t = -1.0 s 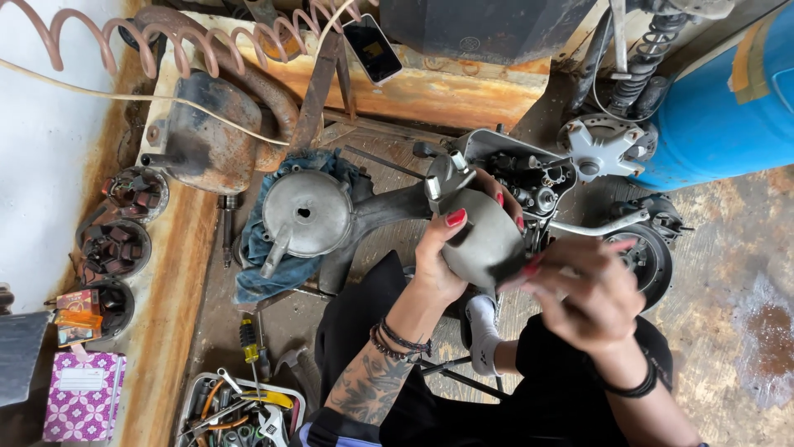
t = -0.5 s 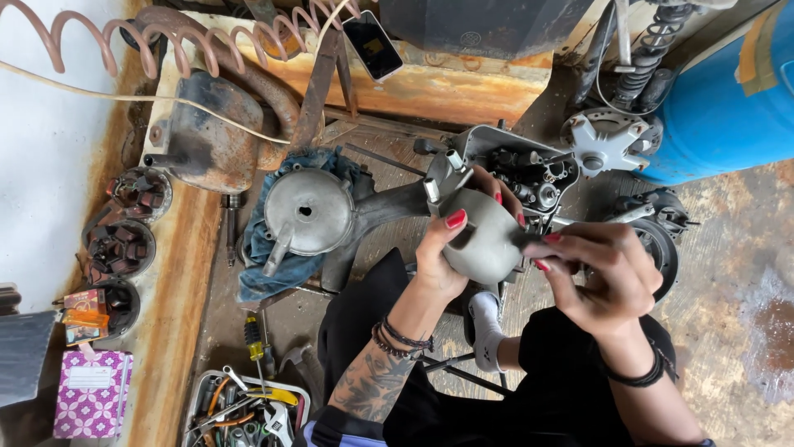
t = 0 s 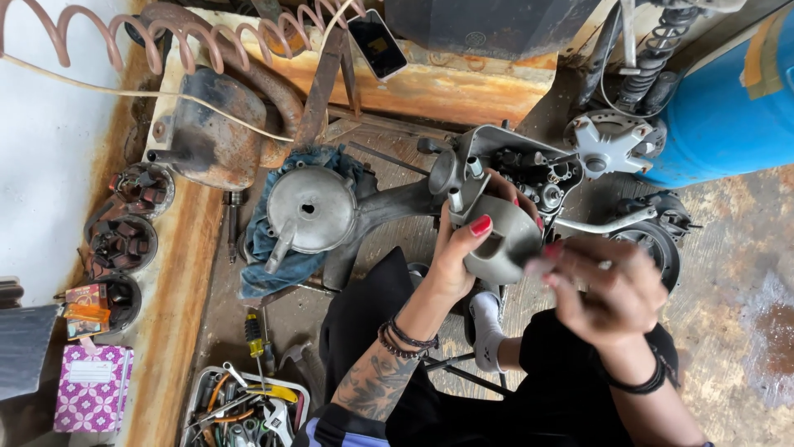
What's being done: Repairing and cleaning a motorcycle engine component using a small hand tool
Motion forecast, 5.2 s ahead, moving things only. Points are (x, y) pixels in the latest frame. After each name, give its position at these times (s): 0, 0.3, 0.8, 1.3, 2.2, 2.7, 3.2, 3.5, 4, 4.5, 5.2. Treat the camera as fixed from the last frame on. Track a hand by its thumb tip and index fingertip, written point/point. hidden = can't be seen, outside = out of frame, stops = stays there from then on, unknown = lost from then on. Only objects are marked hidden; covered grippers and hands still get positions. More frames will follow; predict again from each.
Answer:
round gray metal engine component: (495, 233) (501, 234) (522, 252) (530, 261) (481, 214) (509, 202) (521, 226) (477, 213) (461, 220) (469, 212) (489, 216)
small gray-brown abrasive hand tool: (541, 264) (537, 270) (549, 276) (552, 268) (515, 232) (552, 202) (576, 200) (559, 193) (502, 236) (515, 224) (514, 234)
left hand: (489, 222)/(512, 204) (482, 215)/(521, 195) (516, 234)/(575, 211) (533, 249)/(579, 220) (444, 178)/(502, 163) (456, 165)/(471, 160) (528, 220)/(511, 173) (462, 180)/(486, 169) (394, 205)/(454, 157) (407, 190)/(470, 163) (430, 185)/(483, 169)
right hand: (546, 271)/(558, 255) (552, 266)/(558, 261) (582, 264)/(575, 265) (571, 261)/(577, 260) (535, 238)/(529, 221) (491, 255)/(544, 173) (538, 253)/(538, 210) (572, 224)/(577, 180) (516, 252)/(520, 247) (518, 249)/(526, 246) (522, 248)/(532, 251)

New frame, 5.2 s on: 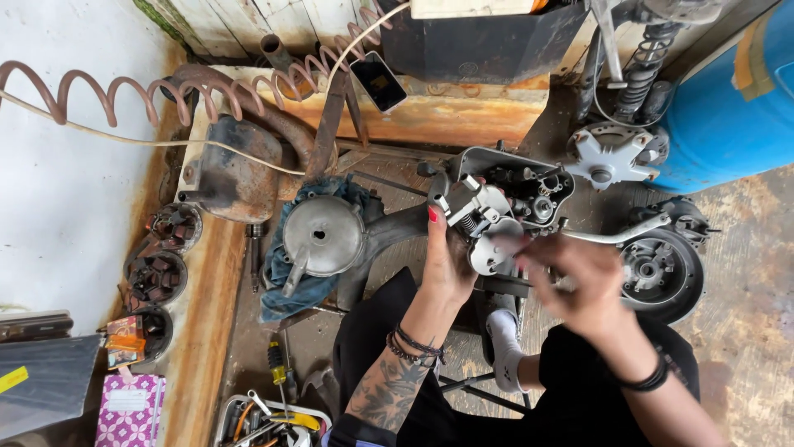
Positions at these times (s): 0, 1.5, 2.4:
round gray metal engine component: (488, 231) outside outside
small gray-brown abrasive hand tool: (509, 246) outside outside
left hand: (428, 206)/(480, 188) outside outside
right hand: (518, 258)/(527, 261) outside outside

